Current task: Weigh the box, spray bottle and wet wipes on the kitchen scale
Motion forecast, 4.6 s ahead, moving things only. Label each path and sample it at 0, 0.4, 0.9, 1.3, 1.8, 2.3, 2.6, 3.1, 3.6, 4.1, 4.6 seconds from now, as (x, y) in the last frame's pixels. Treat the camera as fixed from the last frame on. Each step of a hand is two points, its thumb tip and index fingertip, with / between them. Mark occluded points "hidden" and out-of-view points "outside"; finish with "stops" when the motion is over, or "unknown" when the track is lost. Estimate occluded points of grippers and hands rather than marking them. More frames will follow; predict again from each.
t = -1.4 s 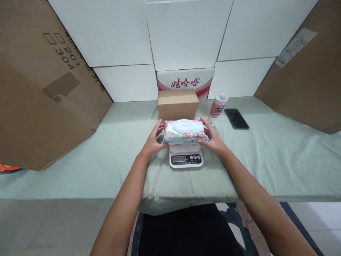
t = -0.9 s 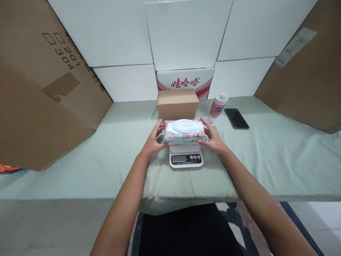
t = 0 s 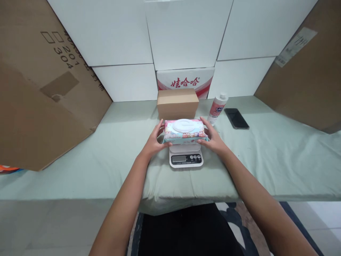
colorful wet wipes pack: (185, 132) (185, 132) (185, 132) (185, 132) (222, 133) (256, 140) (250, 139) stops
white bottle with pink label: (217, 109) (217, 109) (217, 109) (217, 109) (217, 109) (217, 109) (217, 109) (214, 110) (187, 122) (185, 123) (209, 106)
left hand: (172, 145)/(163, 119) (172, 144)/(163, 119) (173, 144)/(164, 120) (177, 144)/(166, 119) (217, 147)/(197, 117) (260, 140)/(237, 121) (260, 212)/(260, 210) (240, 230)/(238, 232) (243, 233)/(236, 233) (245, 234)/(240, 233) (246, 235)/(240, 232)
right hand: (197, 141)/(199, 116) (196, 141)/(199, 116) (196, 141)/(199, 117) (194, 142)/(198, 117) (231, 145)/(236, 119) (258, 147)/(267, 131) (252, 125)/(261, 112) (203, 118)/(208, 115) (180, 135)/(183, 126) (188, 129)/(191, 111) (197, 119)/(203, 117)

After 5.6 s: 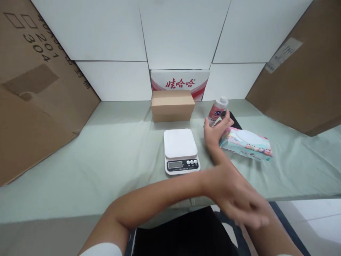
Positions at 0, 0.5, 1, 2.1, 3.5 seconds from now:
small brown cardboard box: (173, 105) (173, 105) (179, 100) (183, 128) (182, 130)
left hand: (261, 221)/(242, 209) (144, 106)/(146, 106) unknown
right hand: (205, 119)/(224, 110) (196, 116)/(192, 110) (205, 118)/(204, 105) (207, 151)/(213, 133) (219, 171)/(217, 171)

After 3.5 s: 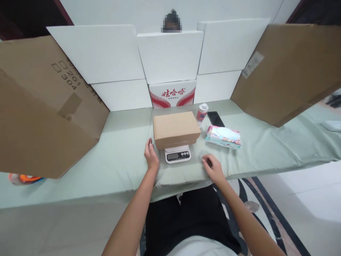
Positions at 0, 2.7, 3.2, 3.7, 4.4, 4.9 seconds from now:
white bottle with pink label: (201, 114) (201, 114) (201, 114) (201, 114) (201, 115) (178, 125)
small brown cardboard box: (176, 130) (177, 130) (169, 112) stops
left hand: (149, 143)/(150, 139) (154, 143)/(155, 135) (152, 122)/(153, 116) unknown
right hand: (203, 158)/(202, 158) (192, 144)/(197, 131) (181, 122)/(184, 112) (180, 124)/(182, 117) (195, 120)/(202, 115) (175, 134)/(178, 132)

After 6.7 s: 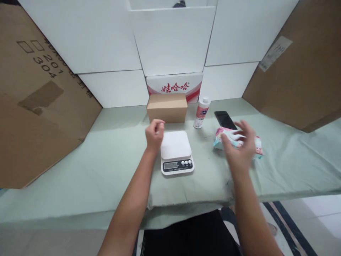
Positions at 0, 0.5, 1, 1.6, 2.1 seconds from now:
colorful wet wipes pack: (239, 143) (236, 141) (175, 132) (175, 138) (175, 138)
left hand: (162, 124)/(164, 126) (227, 142)/(217, 128) (170, 145)/(158, 129) (156, 139)/(158, 129) (158, 142)/(160, 128)
right hand: (221, 134)/(240, 118) (234, 148)/(246, 129) (178, 145)/(183, 123) (181, 142)/(184, 124) (182, 147)/(184, 124)

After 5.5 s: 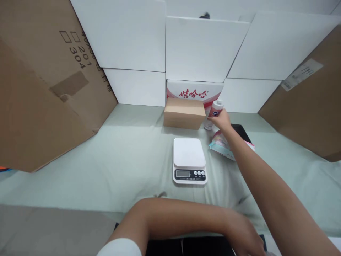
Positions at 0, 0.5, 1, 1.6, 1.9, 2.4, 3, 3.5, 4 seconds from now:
small brown cardboard box: (184, 114) (184, 114) (184, 113) (196, 136) (196, 137) (193, 132) (184, 117) (183, 112) (183, 112)
right hand: (207, 115)/(213, 108) (212, 114)/(220, 107) (194, 122)/(200, 112) (207, 156)/(225, 139) (207, 156)/(224, 139) (211, 150)/(225, 131) (196, 130)/(205, 121) (195, 127)/(198, 120) (237, 155)/(249, 139)

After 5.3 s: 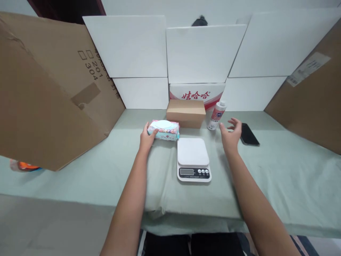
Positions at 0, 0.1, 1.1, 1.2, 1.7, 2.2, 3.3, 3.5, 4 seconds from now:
white bottle with pink label: (216, 115) (216, 115) (228, 123) (225, 125) (198, 138) stops
left hand: (158, 129)/(149, 123) (158, 128)/(148, 122) (170, 133)/(166, 124) (170, 134)/(170, 130) (180, 140)/(183, 141) (182, 140)/(185, 141) (182, 139)/(183, 143) (181, 138)/(184, 140) (181, 138)/(184, 140)
right hand: (216, 124)/(226, 118) (214, 127)/(226, 121) (209, 131)/(214, 131) (206, 137)/(211, 135) (192, 152)/(194, 144) (207, 139)/(206, 131) (212, 138)/(207, 133) (206, 143)/(200, 136) (205, 143)/(200, 137)

